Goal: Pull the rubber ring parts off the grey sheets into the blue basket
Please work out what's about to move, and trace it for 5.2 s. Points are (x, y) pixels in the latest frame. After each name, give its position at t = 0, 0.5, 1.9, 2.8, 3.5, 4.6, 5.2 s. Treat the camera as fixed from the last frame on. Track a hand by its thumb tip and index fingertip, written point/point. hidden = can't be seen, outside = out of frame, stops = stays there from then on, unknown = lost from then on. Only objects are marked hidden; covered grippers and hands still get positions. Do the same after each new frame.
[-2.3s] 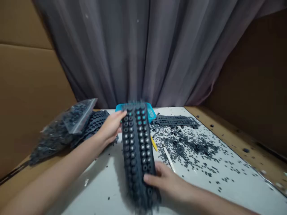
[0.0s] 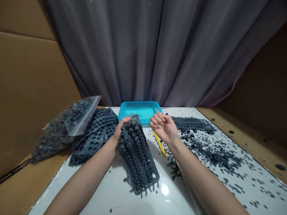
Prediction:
grey rubber sheet with rings: hidden (140, 152) (139, 152) (141, 156) (138, 154) (138, 154) (134, 150)
right hand: (157, 116)/(160, 123) (148, 128)/(154, 133) (150, 124)/(151, 133) (150, 122)/(152, 130) (146, 109)/(148, 112) (138, 132)/(145, 137) (144, 129)/(148, 134)

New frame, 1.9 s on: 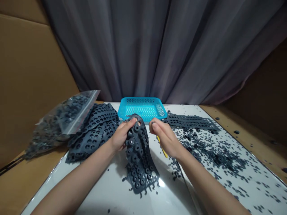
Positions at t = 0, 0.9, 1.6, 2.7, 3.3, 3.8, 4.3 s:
grey rubber sheet with rings: (139, 154) (142, 158) (138, 154) (138, 155) (134, 150) (137, 140) (138, 142)
left hand: (137, 119)/(139, 127) (142, 123)/(144, 126) (139, 123)/(139, 125) (139, 128)/(140, 129) (133, 119)/(127, 119) (137, 123)/(131, 120) (143, 130)/(133, 125)
right hand: (152, 123)/(154, 133) (152, 120)/(155, 128) (148, 105)/(150, 109) (139, 131)/(146, 136) (146, 128)/(150, 134) (149, 108)/(149, 106) (138, 133)/(144, 136)

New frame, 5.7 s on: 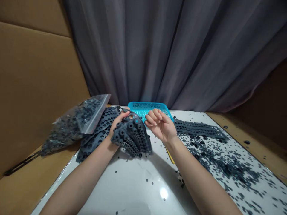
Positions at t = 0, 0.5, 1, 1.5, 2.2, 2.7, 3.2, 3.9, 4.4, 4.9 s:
grey rubber sheet with rings: (132, 136) (135, 138) (137, 141) (147, 149) (147, 152) (147, 143) (149, 142) (156, 165) (147, 143) (150, 148)
left hand: (133, 112)/(128, 118) (139, 120)/(132, 119) (143, 128)/(134, 125) (144, 137)/(153, 123) (147, 125)/(143, 134) (147, 124)/(145, 130) (148, 122)/(147, 129) (156, 133)/(145, 143) (142, 118)/(134, 128) (147, 127)/(148, 136)
right hand: (157, 108)/(159, 119) (148, 121)/(149, 125) (143, 136)/(149, 138) (148, 131)/(158, 140) (153, 126)/(155, 133) (153, 124)/(155, 129) (152, 122)/(153, 127) (155, 136)/(164, 142) (170, 111)/(168, 121) (161, 116)/(161, 112)

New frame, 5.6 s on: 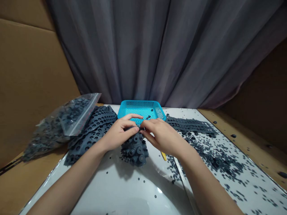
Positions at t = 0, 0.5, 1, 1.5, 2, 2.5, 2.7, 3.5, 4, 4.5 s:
grey rubber sheet with rings: (135, 148) (135, 154) (134, 162) (130, 150) (145, 147) (145, 146) (147, 140) (133, 150) (126, 146) (133, 151)
left hand: (140, 127)/(136, 136) (142, 127)/(136, 139) (144, 133)/(138, 147) (132, 116)/(127, 129) (143, 137)/(138, 141) (145, 139)/(145, 130) (145, 135)/(144, 129) (133, 122)/(128, 130) (130, 126)/(126, 133) (142, 130)/(138, 139)
right hand: (142, 131)/(144, 132) (143, 133)/(145, 132) (142, 139)/(150, 148) (159, 111)/(162, 123) (152, 114)/(152, 114) (149, 121)/(153, 126) (145, 130)/(151, 130) (143, 122)/(148, 131) (137, 128)/(145, 134) (140, 127)/(147, 134)

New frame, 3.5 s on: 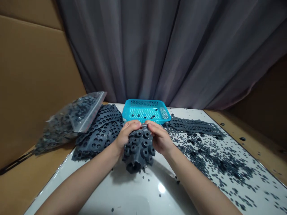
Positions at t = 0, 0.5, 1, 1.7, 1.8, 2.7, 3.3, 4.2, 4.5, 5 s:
grey rubber sheet with rings: (139, 149) (133, 145) (139, 150) (147, 146) (149, 145) (147, 142) (145, 139) (141, 156) (142, 154) (140, 147)
left hand: (139, 121)/(134, 128) (137, 125)/(133, 131) (148, 129)/(144, 138) stops
right hand: (150, 122)/(155, 131) (143, 127)/(151, 134) (147, 127)/(154, 134) (153, 121)/(155, 128) (151, 123)/(154, 129) (159, 105)/(159, 112) (147, 119)/(150, 122) (154, 127)/(157, 137) (155, 126)/(158, 134) (163, 124)/(163, 133)

